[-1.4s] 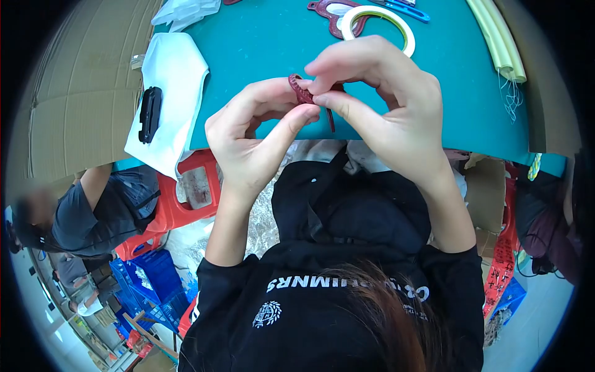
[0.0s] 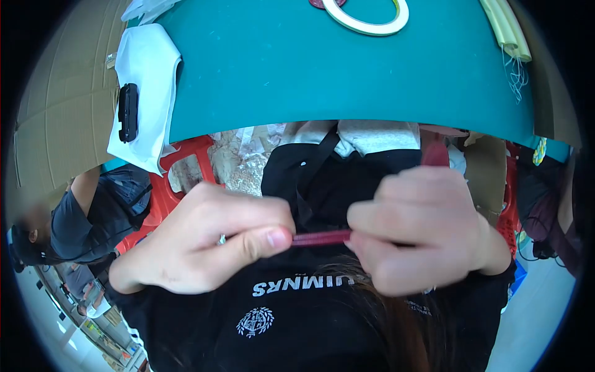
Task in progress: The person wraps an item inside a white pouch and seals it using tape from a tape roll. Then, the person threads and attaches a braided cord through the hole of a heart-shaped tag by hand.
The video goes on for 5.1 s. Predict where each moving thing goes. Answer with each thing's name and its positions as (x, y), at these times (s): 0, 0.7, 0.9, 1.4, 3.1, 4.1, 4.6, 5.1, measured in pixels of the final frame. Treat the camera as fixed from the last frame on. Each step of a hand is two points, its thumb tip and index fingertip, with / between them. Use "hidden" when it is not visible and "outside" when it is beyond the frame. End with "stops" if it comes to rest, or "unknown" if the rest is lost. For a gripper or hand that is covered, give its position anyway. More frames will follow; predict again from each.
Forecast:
maroon heart-shaped tag: (433, 160) (363, 171) (394, 134) (336, 153) (309, 242) (312, 265) (303, 266) (298, 244)
maroon braided cord: (318, 238) (335, 165) (443, 145) (428, 121) (378, 247) (388, 281) (381, 279) (383, 248)
left hand: (294, 241)/(270, 254) (315, 185)/(284, 195) (385, 158)/(349, 117) (351, 169)/(349, 131) (349, 257)/(334, 249) (344, 283)/(343, 272) (335, 279)/(331, 268) (330, 252)/(330, 241)
right hand: (368, 242)/(372, 251) (348, 197)/(365, 180) (357, 147)/(367, 105) (390, 177)/(383, 125) (482, 153)/(488, 96) (505, 144)/(497, 63) (523, 141)/(512, 63) (524, 138)/(514, 78)

